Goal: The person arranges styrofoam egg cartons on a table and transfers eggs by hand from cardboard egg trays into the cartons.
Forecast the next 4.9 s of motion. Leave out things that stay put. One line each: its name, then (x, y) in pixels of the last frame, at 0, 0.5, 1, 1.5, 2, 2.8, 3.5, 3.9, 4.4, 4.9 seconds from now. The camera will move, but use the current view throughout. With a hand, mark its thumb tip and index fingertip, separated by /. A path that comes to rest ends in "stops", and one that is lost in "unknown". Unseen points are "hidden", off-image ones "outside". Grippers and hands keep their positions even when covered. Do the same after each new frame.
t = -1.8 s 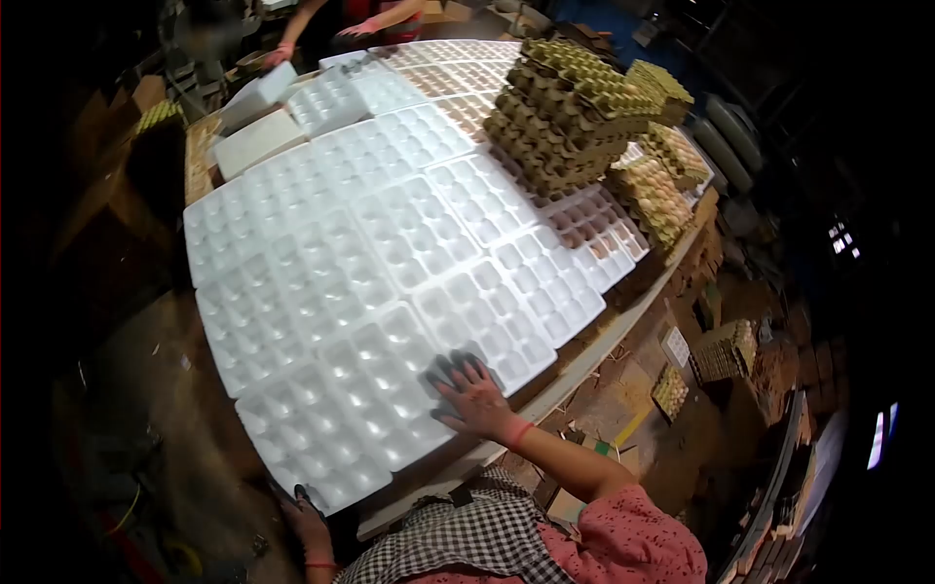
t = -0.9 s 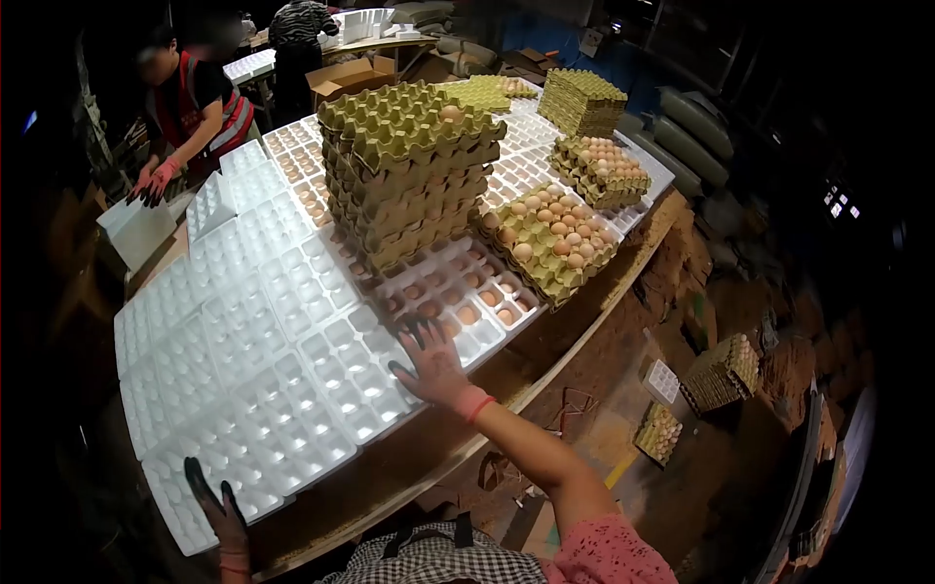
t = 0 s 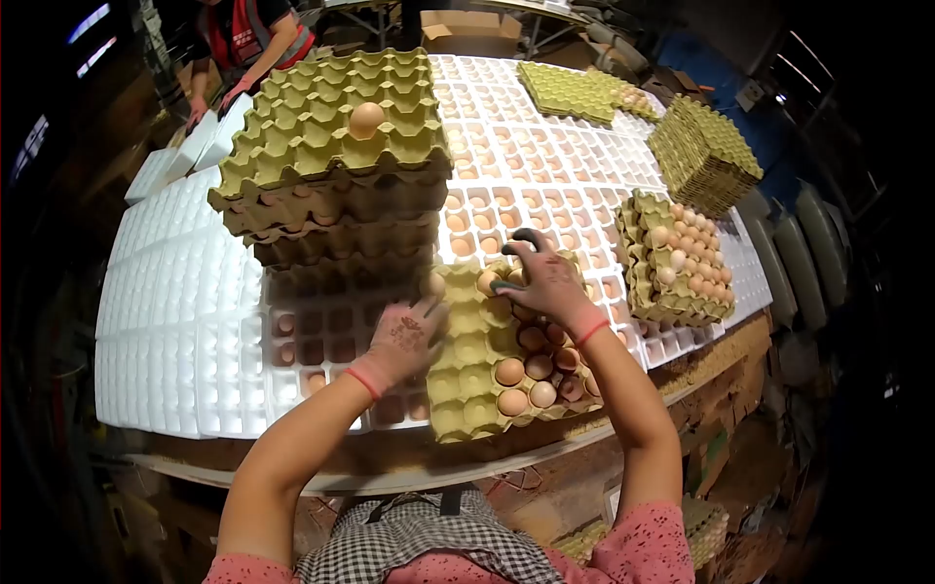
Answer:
yellow-green cardboard egg tray: (504, 350) (504, 350) (504, 350) (504, 350) (504, 350) (495, 356) (324, 367) stops
brown eggs: (432, 288) (433, 297) (260, 410) (258, 395) hidden hidden hidden hidden hidden hidden
brown eggs: (497, 280) (522, 274) (313, 385) (263, 390) hidden hidden hidden hidden hidden hidden
brown eggs: hidden hidden hidden hidden (511, 397) (511, 397) (511, 397) (341, 407) (307, 317) (223, 323)
pale and brown eggs: hidden hidden hidden hidden (542, 391) (542, 391) (542, 391) (407, 386) (380, 335) (318, 355)
left hand: (438, 348)/(440, 305) (443, 309)/(441, 269) (271, 428)/(263, 391) (264, 379)/(255, 350) (236, 437)/(228, 403) (425, 397)/(391, 362) (248, 421)/(235, 376) (294, 437)/(290, 401) (278, 325)/(274, 317) (195, 344)/(188, 314)
right hand: (507, 282)/(510, 260) (528, 289)/(522, 262) (350, 407)/(336, 401) (274, 398)/(278, 374) (226, 433)/(227, 430) (579, 332)/(573, 331) (320, 438)/(306, 408) (335, 397)/(337, 376) (336, 370)/(320, 352) (234, 395)/(220, 362)

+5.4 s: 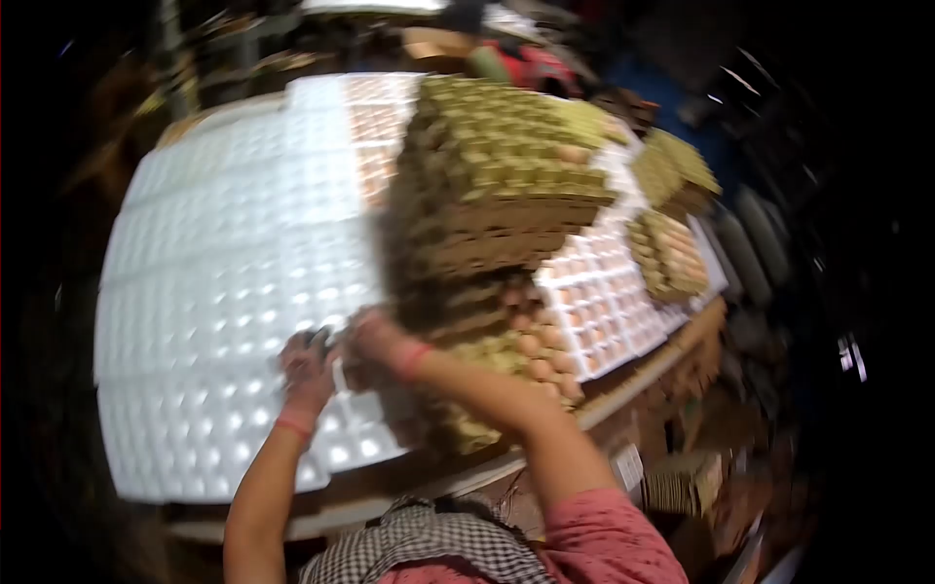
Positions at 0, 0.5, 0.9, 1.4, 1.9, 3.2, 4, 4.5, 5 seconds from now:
brown egg: hidden (566, 362) (568, 361) (597, 350) (590, 320) (360, 411) hidden hidden hidden
brown eggs: hidden hidden hidden (562, 364) (541, 351) (324, 420) (350, 412) hidden hidden
pair of brown eggs: hidden hidden hidden hidden hidden (503, 313) (521, 310) (516, 302) (378, 327)
pale and brown eggs: hidden hidden hidden hidden hidden (518, 306) (536, 297) (543, 293) (493, 388)
left hand: (329, 357)/(322, 333) (566, 432)/(616, 384) (740, 412)/(770, 364) (649, 421)/(655, 378) (546, 379)/(550, 360) (353, 452)/(342, 419) (525, 341)/(523, 305) (535, 304)/(516, 288) (391, 340)/(371, 305)
right hand: (351, 344)/(354, 340) (550, 402)/(553, 372) (579, 403)/(568, 384) (605, 357)/(596, 342) (587, 341)/(579, 313) (377, 438)/(361, 423) (549, 327)/(540, 300) (540, 304)/(539, 279) (510, 419)/(487, 395)

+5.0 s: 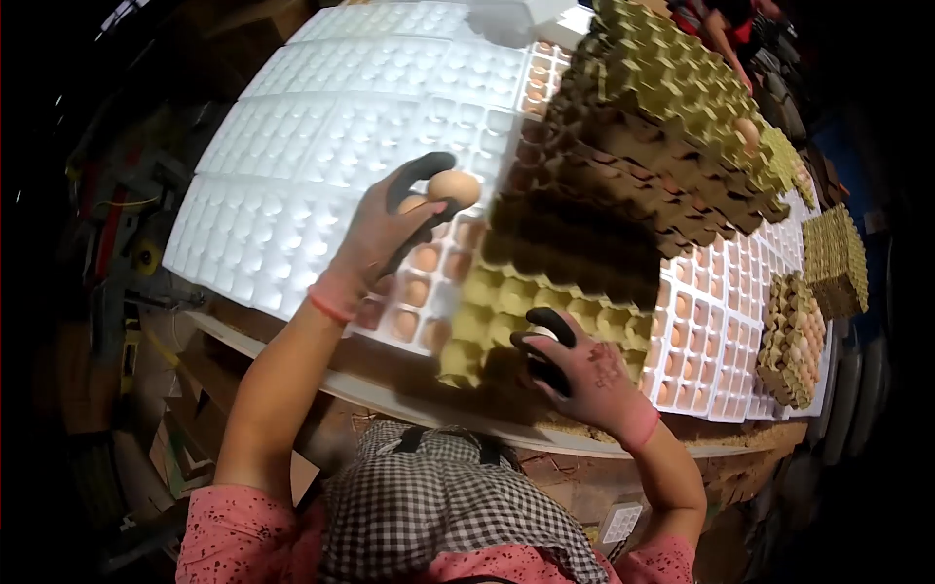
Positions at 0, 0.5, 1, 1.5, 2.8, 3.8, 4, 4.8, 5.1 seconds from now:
yellow-green cardboard egg tray: (552, 299) (552, 299) (552, 299) (548, 319) (718, 379) (750, 232) stops
yellow-green cardboard egg tray: (792, 340) (792, 340) (792, 340) (792, 340) (792, 340) (789, 348) (794, 345) (746, 383) (587, 382)
pair of brown eggs: (444, 193) (289, 290) (294, 233) (343, 241) hidden hidden hidden hidden hidden
pale and brown eggs: (541, 339) (376, 255) (326, 228) hidden hidden hidden hidden hidden hidden
left hand: (447, 208)/(448, 167) (294, 313)/(291, 271) (301, 255)/(301, 222) (335, 282)/(334, 236) (661, 391)/(660, 354) (793, 339)/(789, 327) (793, 337)/(787, 335) (724, 413)/(710, 360) (508, 424)/(494, 347)
right hand: (533, 382)/(526, 339) (358, 277)/(366, 255) (322, 244)/(326, 221) (580, 425)/(603, 378) (770, 442)/(772, 426) (805, 367)/(802, 363) (806, 378)/(807, 374) (738, 361)/(741, 336) (635, 375)/(644, 344)

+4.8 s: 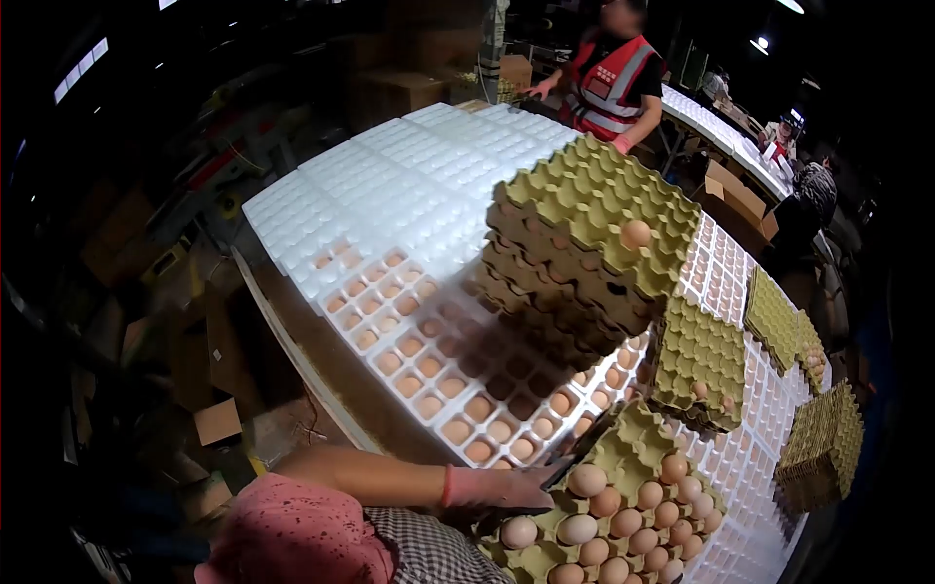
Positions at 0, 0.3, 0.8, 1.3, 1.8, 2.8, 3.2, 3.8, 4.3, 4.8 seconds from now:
yellow-green cardboard egg tray: (614, 511) (439, 410) (388, 305) stops
pale brown eggs: (587, 479) (587, 479) (587, 479) (329, 237) (324, 227) (448, 195) (443, 206) (443, 206) (443, 206) hidden
brown eggs: hidden hidden (336, 324) (338, 317) (382, 271) (477, 226) (464, 239) (464, 239) (464, 239) hidden
pair of brown eggs: hidden hidden hidden hidden hidden (407, 282) (402, 282) (402, 275) (412, 192) (465, 195)
brown eggs: hidden hidden hidden hidden hidden (435, 282) (430, 274) (414, 277) (404, 219) (483, 194)
left hand: (551, 509)/(567, 459) (348, 374)/(378, 335) (323, 260)/(342, 249) (302, 273)/(321, 250) (314, 214)/(326, 207) (445, 205)/(459, 192) (396, 245)/(421, 229) (368, 264)/(401, 251) (393, 184)/(413, 175) (460, 189)/(470, 181)
right hand: (612, 484)/(629, 464) (475, 424)/(500, 408) (445, 342)/(475, 333) (314, 307)/(323, 282) (342, 263)/(367, 235) (457, 215)/(475, 213) (419, 262)/(431, 236) (402, 280)/(418, 263) (396, 222)/(411, 214) (470, 196)/(485, 193)

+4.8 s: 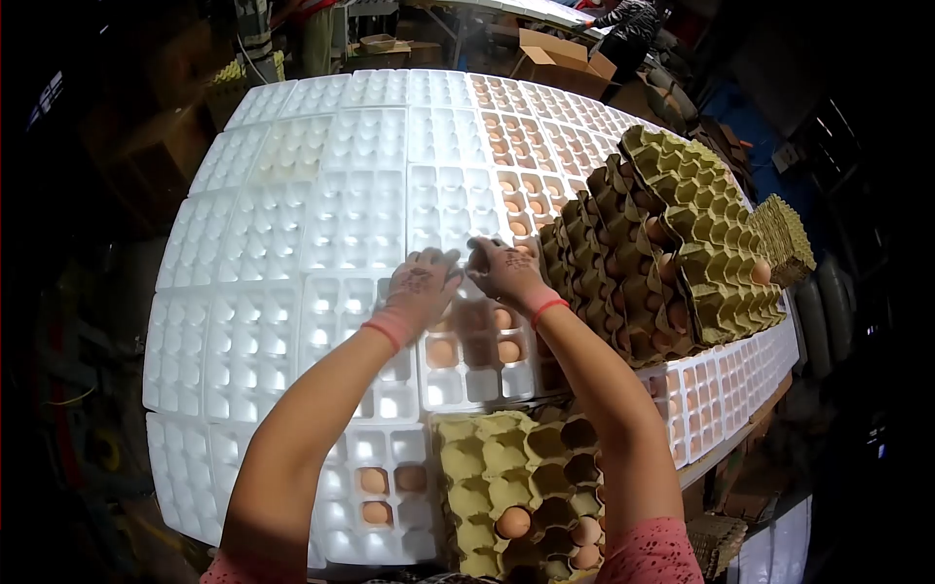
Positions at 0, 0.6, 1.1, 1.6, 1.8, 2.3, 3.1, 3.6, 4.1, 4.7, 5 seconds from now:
pair of brown eggs: (435, 270) (453, 288) (453, 288) (453, 288) (453, 288) (453, 288) hidden hidden hidden hidden hidden
brown eggs: (486, 263) (510, 290) hidden hidden hidden hidden hidden hidden hidden hidden hidden
brown egg: hidden (592, 529) (590, 527) (601, 530) (617, 525) (625, 523) (447, 385) (409, 244) (413, 259) (461, 249) (461, 249)
brown egg: hidden hidden (622, 545) (677, 526) (659, 511) (659, 460) (515, 361) (484, 207) (490, 228) stops
left hand: (456, 280)/(452, 253) (472, 387)/(486, 367) (605, 533)/(626, 498) (626, 548)/(632, 517) (622, 550)/(637, 521) (629, 545)/(636, 508) (459, 402)/(458, 378) (422, 250)/(419, 224) (457, 253)/(466, 236) (614, 446)/(623, 415) (635, 437)/(629, 395)
right hand: (470, 278)/(474, 252) (549, 352)/(549, 313) (647, 567)/(640, 551) (689, 534)/(690, 507) (660, 522)/(667, 498) (651, 494)/(656, 467) (524, 379)/(517, 367) (470, 209)/(482, 206) (474, 256)/(460, 247) (678, 435)/(685, 394) (693, 448)/(688, 394)

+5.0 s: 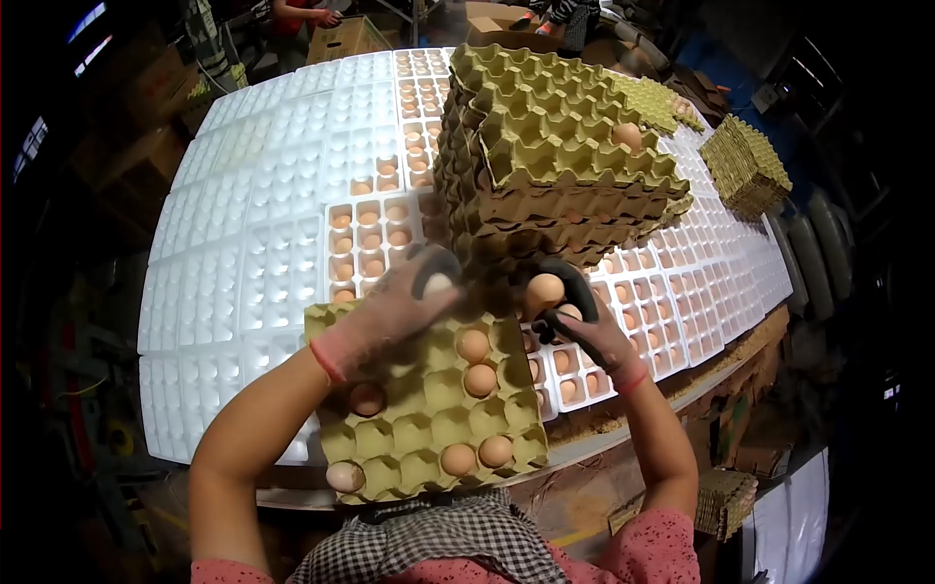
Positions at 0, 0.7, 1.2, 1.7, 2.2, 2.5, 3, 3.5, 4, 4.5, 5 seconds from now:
pair of brown eggs: (552, 296) (492, 359) (351, 139) (342, 171) (361, 168) (361, 168) (361, 168) (361, 168) (361, 168) (361, 168) hidden
pale brown eggs: (437, 286) (416, 341) (389, 363) (343, 325) (304, 183) (304, 186) (304, 192) (304, 192) (304, 192) (304, 192) hidden
brown egg: (459, 458) (459, 458) (459, 458) (459, 458) (459, 458) (459, 458) (455, 458) (247, 310) (277, 272) (219, 313) hidden
pale stained egg: (345, 476) (345, 476) (345, 476) (345, 476) (345, 476) (345, 476) (346, 475) (361, 472) (219, 352) (256, 352) (226, 326)
brown egg: (367, 399) (367, 399) (367, 399) (367, 399) (367, 399) (367, 399) (367, 399) (367, 399) (367, 399) (337, 364) hidden
left hand: (458, 303)/(455, 265) (423, 369)/(433, 324) (404, 390)/(410, 366) (332, 341)/(339, 303) (315, 185)/(310, 168) (333, 176)/(331, 146) (320, 487)/(306, 439) (321, 506)/(314, 465) (187, 361)/(191, 335) (221, 359)/(227, 326) (202, 348)/(186, 299)
right hand: (548, 324)/(545, 269) (479, 382)/(463, 327) (326, 142)/(345, 134) (312, 176)/(320, 165) (509, 349)/(512, 301) (508, 476)/(491, 452) (469, 472)/(456, 438) (239, 314)/(246, 298) (268, 279)/(277, 261) (306, 389)/(296, 340) (203, 298)/(224, 263)

